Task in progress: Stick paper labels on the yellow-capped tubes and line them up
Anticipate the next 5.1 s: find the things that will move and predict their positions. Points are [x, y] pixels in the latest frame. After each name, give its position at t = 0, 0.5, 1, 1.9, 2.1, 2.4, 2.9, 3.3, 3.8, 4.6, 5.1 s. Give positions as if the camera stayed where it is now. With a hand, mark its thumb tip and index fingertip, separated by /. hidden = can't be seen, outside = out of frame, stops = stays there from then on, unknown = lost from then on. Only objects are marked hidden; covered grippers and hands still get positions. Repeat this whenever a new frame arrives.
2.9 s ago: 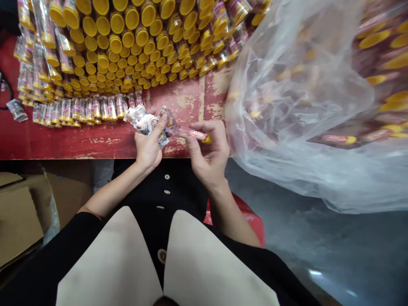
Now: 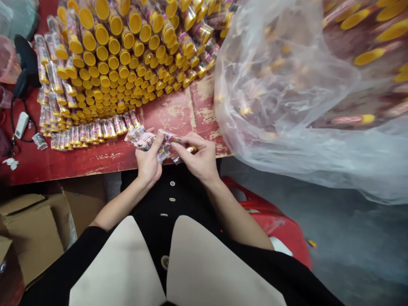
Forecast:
bunch of printed sleeve labels: [148, 142] [145, 140] [153, 142] [157, 145] [157, 145] [157, 144] [160, 145] [162, 147] [159, 146] [160, 146] [153, 141]
clear tube with yellow cap: [185, 150] [202, 142] [197, 151] [184, 165] [197, 160] [205, 152] [203, 154] [202, 156] [200, 157] [202, 154] [193, 145]
left hand: [165, 133]/[154, 129] [163, 131]/[156, 130] [174, 138]/[166, 135] [175, 142]/[168, 138] [175, 142]/[169, 141] [176, 140]/[171, 141] [177, 140]/[173, 141] [176, 140]/[173, 141] [176, 140]/[173, 142] [175, 141]/[170, 142] [176, 139]/[167, 133]
right hand: [169, 145]/[172, 146] [199, 142]/[200, 133] [194, 152]/[197, 140] [179, 167]/[175, 156] [190, 159]/[189, 154] [198, 152]/[200, 147] [196, 155]/[199, 149] [202, 157]/[200, 151] [199, 159]/[198, 152] [202, 155]/[200, 147] [197, 152]/[195, 140]

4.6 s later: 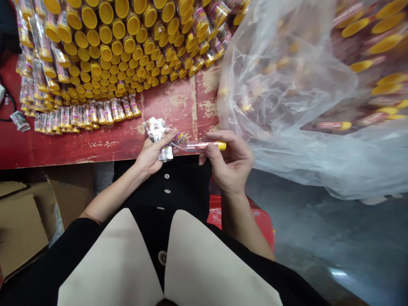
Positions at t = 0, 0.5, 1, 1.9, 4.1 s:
bunch of printed sleeve labels: [160, 136] [154, 129] [163, 123] [144, 131] [177, 104]
clear tube with yellow cap: [206, 146] [198, 136] [196, 132] [162, 131] hidden
left hand: [178, 131]/[171, 132] [180, 129]/[169, 122] [185, 126]/[173, 116] [164, 131]/[160, 130] [207, 92]/[198, 92]
right hand: [205, 147]/[205, 138] [201, 143]/[200, 131] [202, 143]/[196, 124] [172, 135]/[171, 130] [204, 106]/[210, 112]

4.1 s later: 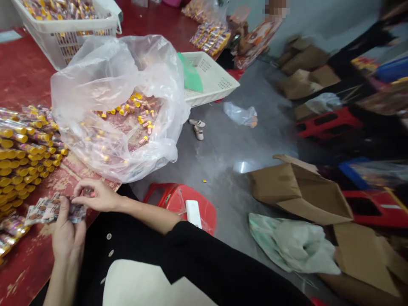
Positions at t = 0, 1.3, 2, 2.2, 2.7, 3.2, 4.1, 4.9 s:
bunch of printed sleeve labels: [54, 211] [46, 232] [49, 235] [53, 235] [51, 236] [63, 237] [38, 269] [50, 240]
clear tube with yellow cap: [84, 194] [91, 206] [90, 213] [92, 214] [85, 214] [79, 216] [39, 229] [27, 228]
left hand: [69, 190]/[66, 193] [52, 214]/[59, 217] [60, 219]/[64, 218] [67, 219]/[68, 220] [67, 221]/[68, 222] [71, 225]/[78, 222] [41, 250]/[46, 244] [65, 226]/[64, 224]
right hand: [72, 200]/[77, 200] [84, 217]/[77, 209] [85, 220]/[79, 213] [85, 221]/[83, 212] [87, 219]/[80, 208] [86, 225]/[79, 216] [42, 235]/[39, 231] unknown

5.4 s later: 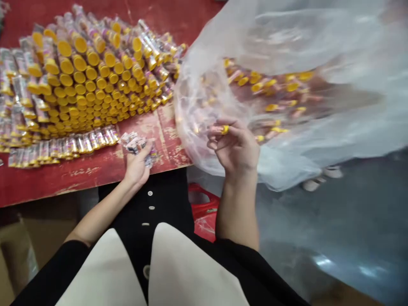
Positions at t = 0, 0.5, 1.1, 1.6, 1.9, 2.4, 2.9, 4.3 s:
bunch of printed sleeve labels: [136, 145] [122, 155] [125, 156] [125, 156] [123, 159] [112, 166] [98, 165] [123, 154]
clear tube with yellow cap: [218, 130] [159, 160] [170, 158] [163, 159] [147, 159] [131, 162] [120, 160] [115, 136]
left hand: [155, 140]/[144, 142] [139, 147]/[131, 147] [136, 144]/[135, 149] [136, 146]/[137, 151] [137, 152]/[139, 155] [124, 159]/[124, 160] [112, 157]/[110, 157] [136, 145]/[130, 143]
right hand: [229, 127]/[223, 125] [155, 151]/[153, 153] [172, 161]/[172, 154] [174, 166]/[168, 153] [156, 177]/[158, 167] [133, 174]/[132, 166] [124, 169]/[118, 164] [211, 123]/[205, 119]

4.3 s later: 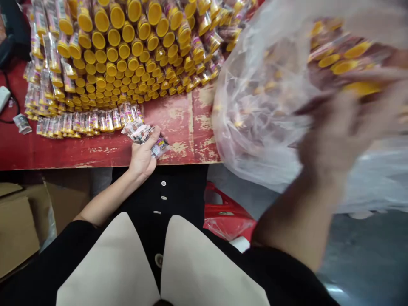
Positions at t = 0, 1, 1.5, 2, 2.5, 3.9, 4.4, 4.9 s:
bunch of printed sleeve labels: [144, 136] [143, 135] [145, 139] [143, 139] [144, 139] [110, 147] [110, 143] [136, 138]
clear tube with yellow cap: [354, 92] [185, 138] [196, 139] [194, 146] [199, 153] [132, 131] [136, 114] [136, 114]
left hand: [160, 128]/[154, 125] [160, 123]/[153, 141] [162, 127]/[157, 142] [161, 129]/[157, 144] [161, 129]/[157, 143] [116, 134]/[125, 142] [124, 142]/[117, 132] [156, 133]/[145, 128]
right hand: [271, 108]/[262, 103] [175, 132]/[173, 137] [197, 145]/[202, 131] [187, 151]/[195, 136] [197, 157]/[204, 149] [136, 138]/[130, 130] [309, 95]/[301, 88] unknown

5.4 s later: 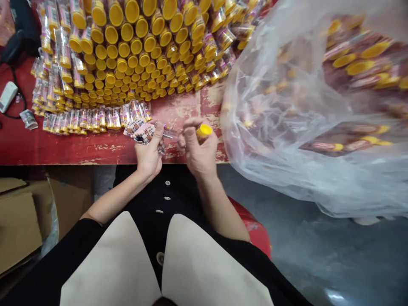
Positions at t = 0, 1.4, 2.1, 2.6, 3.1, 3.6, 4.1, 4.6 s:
bunch of printed sleeve labels: [143, 133] [136, 142] [108, 115] [122, 120] [138, 126] [156, 133] [151, 131] [157, 134]
clear tube with yellow cap: [199, 134] [157, 136] [148, 110] stops
clear tube with yellow cap: hidden hidden hidden hidden [216, 138] [211, 137] [201, 146] [195, 149]
left hand: [167, 121]/[157, 124] [156, 139]/[151, 146] [122, 120]/[115, 121] unknown
right hand: [192, 128]/[187, 132] [163, 146]/[161, 141] [164, 146]/[161, 138] unknown

